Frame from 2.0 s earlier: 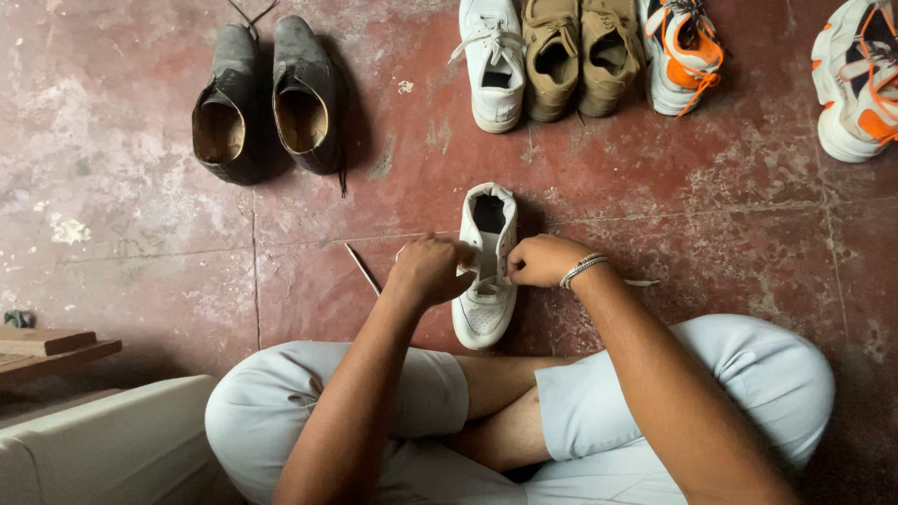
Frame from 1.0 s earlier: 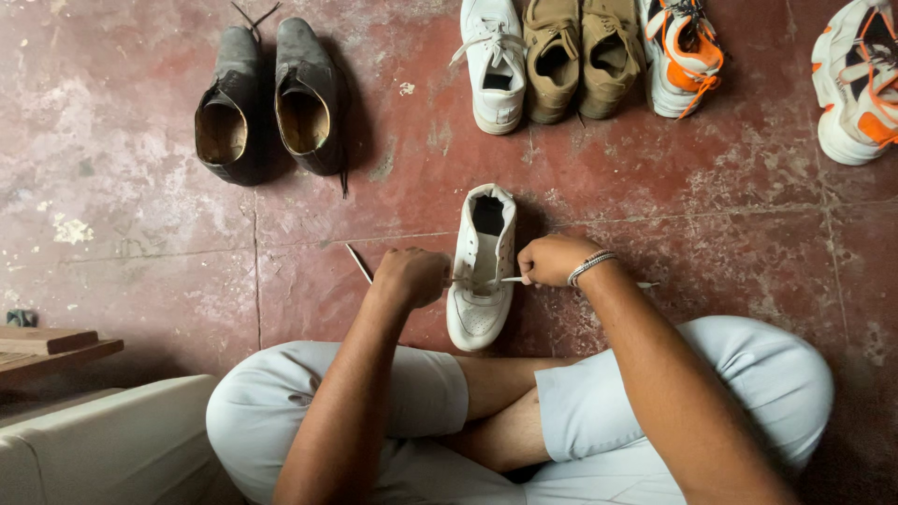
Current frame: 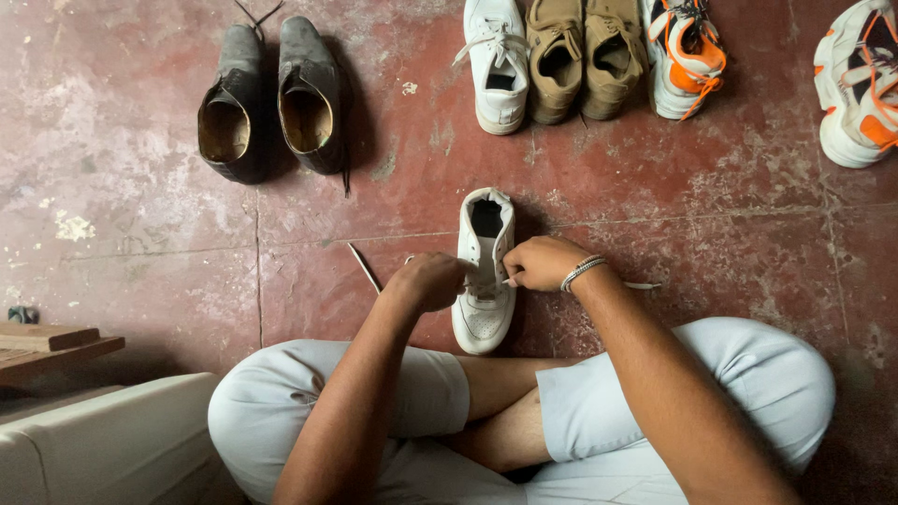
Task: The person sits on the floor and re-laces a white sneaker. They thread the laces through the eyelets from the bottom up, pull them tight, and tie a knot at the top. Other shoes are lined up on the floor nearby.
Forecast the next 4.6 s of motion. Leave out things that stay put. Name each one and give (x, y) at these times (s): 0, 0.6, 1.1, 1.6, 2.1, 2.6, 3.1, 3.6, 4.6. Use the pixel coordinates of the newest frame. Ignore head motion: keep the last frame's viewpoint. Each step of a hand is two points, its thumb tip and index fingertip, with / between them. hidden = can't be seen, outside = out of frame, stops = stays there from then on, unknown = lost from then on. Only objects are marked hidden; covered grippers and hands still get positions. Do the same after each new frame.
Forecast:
white shoelace: (491, 286) (493, 288) (493, 288) (496, 288) (498, 272) (526, 266) (649, 258) (659, 259) (647, 253)
left hand: (458, 289)/(474, 281) (472, 286)/(467, 292) (459, 287)/(472, 287) (469, 281)/(466, 282) (494, 279)/(498, 259) (498, 278)/(497, 270) (500, 275)/(500, 268) (504, 271)/(505, 263) (484, 266)/(466, 272)
right hand: (511, 285)/(527, 284) (506, 291)/(514, 283) (508, 287)/(521, 281) (511, 292)/(531, 284) (500, 273)/(517, 269) (560, 267)/(582, 275) outside outside outside

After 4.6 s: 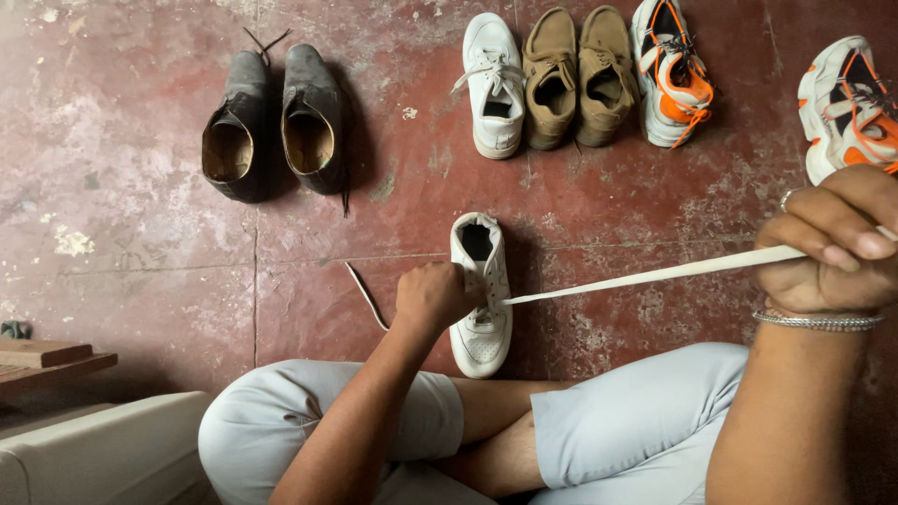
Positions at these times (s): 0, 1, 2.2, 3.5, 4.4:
white shoelace: (638, 278) (563, 292) (471, 302) (463, 302) (463, 301)
left hand: (480, 287)/(462, 292) (483, 302)/(457, 298) (464, 302)/(457, 297) (443, 282)/(438, 284) (450, 299)/(433, 299)
right hand: outside (668, 248)/(663, 246) (482, 299)/(477, 289) (499, 309)/(502, 304) (476, 279)/(497, 279)

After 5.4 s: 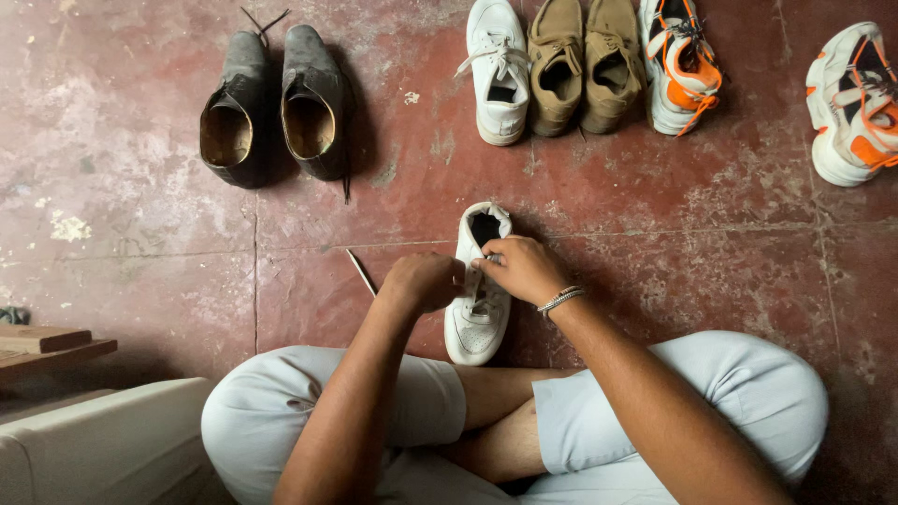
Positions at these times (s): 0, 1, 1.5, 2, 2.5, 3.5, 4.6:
left hand: (459, 290)/(455, 287) (457, 293)/(460, 291) (451, 290)/(454, 281) (437, 289)/(443, 299) (460, 291)/(464, 291) stops
right hand: (475, 264)/(487, 258) (475, 264)/(488, 260) (475, 264)/(487, 260) (476, 262)/(489, 256) (475, 264)/(488, 261) (477, 263)/(488, 259) (494, 292)/(492, 288)

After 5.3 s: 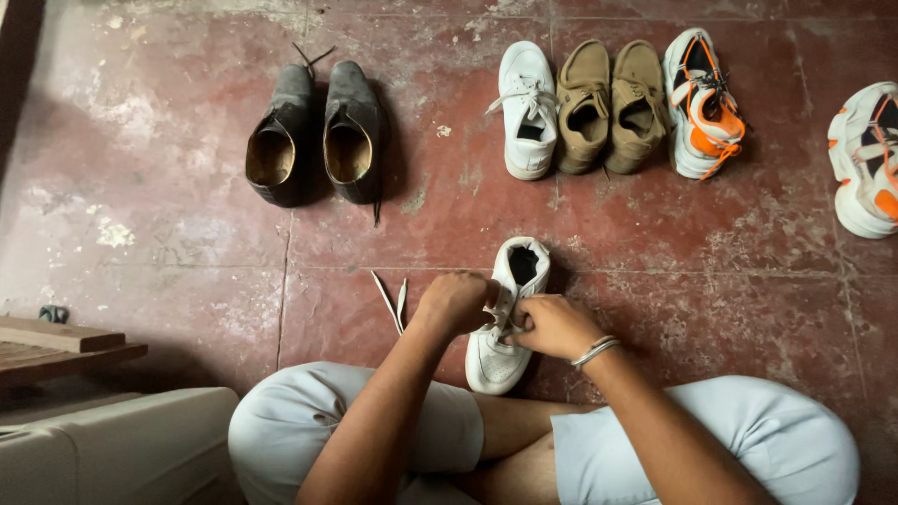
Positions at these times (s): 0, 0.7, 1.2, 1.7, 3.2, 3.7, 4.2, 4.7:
white sneaker: (507, 316) (506, 316) (507, 315) (504, 313) (491, 302) (501, 308) stops
white shoelace: (495, 323) (500, 323) (500, 321) (496, 319) (482, 306) (493, 313) stops
left hand: (487, 322)/(493, 306) (490, 315)/(499, 314) (502, 306)/(497, 307) (483, 303)/(486, 303) (471, 283)/(470, 282) (486, 296)/(480, 293) (484, 298)/(482, 298) (477, 298)/(473, 295)
right hand: (516, 338)/(526, 324) (524, 329)/(520, 313) (517, 316)/(523, 311) (519, 321)/(516, 303) (520, 305)/(522, 271) (532, 298)/(533, 268) (528, 299)/(523, 275) (517, 293)/(521, 274)

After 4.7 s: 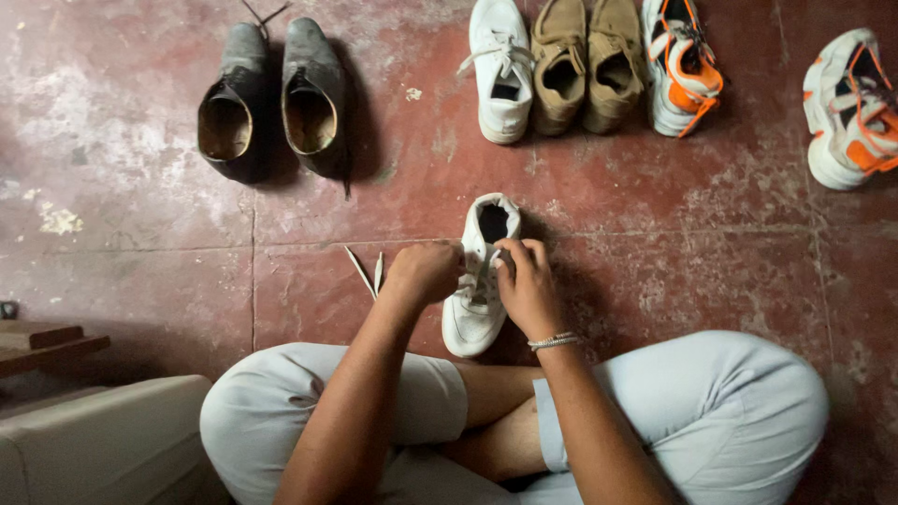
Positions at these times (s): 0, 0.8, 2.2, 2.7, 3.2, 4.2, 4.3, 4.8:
white shoelace: (471, 283) (473, 282) (459, 276) (453, 275) (451, 267) (474, 273) (481, 271) (579, 229)
left hand: (456, 269)/(452, 265) (465, 276)/(461, 272) (454, 277)/(445, 268) (444, 272)/(449, 268) (441, 262)/(438, 239) (469, 290)/(457, 284) stops
right hand: (496, 261)/(499, 241) (514, 269)/(496, 242) (494, 268)/(492, 237) (461, 292)/(465, 283) (462, 291)/(466, 282) (474, 274)/(478, 277) (485, 265)/(484, 266) (711, 169)/(698, 175)

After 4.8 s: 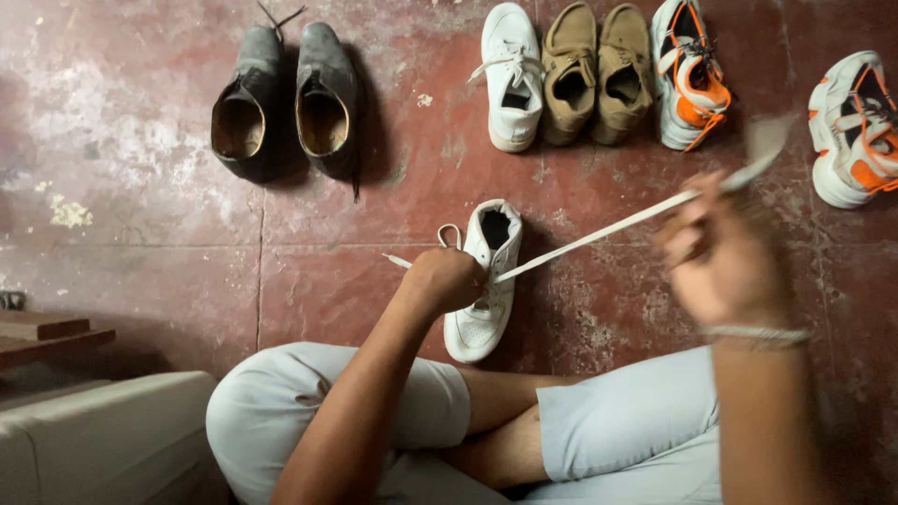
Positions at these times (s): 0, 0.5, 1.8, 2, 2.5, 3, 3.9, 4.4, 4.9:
white shoelace: (589, 238) (602, 245) (510, 276) (506, 290) (531, 288) (592, 261) (631, 252) stops
left hand: (475, 292)/(468, 290) (493, 281)/(493, 274) (492, 286)/(490, 279) (489, 291)/(487, 288) (482, 282)/(483, 281) (472, 278)/(464, 277) (472, 283)/(471, 268) (460, 274)/(465, 269) (467, 269)/(466, 268)
right hand: (722, 184)/(709, 189) (725, 168)/(763, 155) (512, 284)/(511, 273) (516, 291)/(517, 286) (570, 293)/(575, 297) (724, 249)/(712, 257) (871, 187)/(844, 212) stops

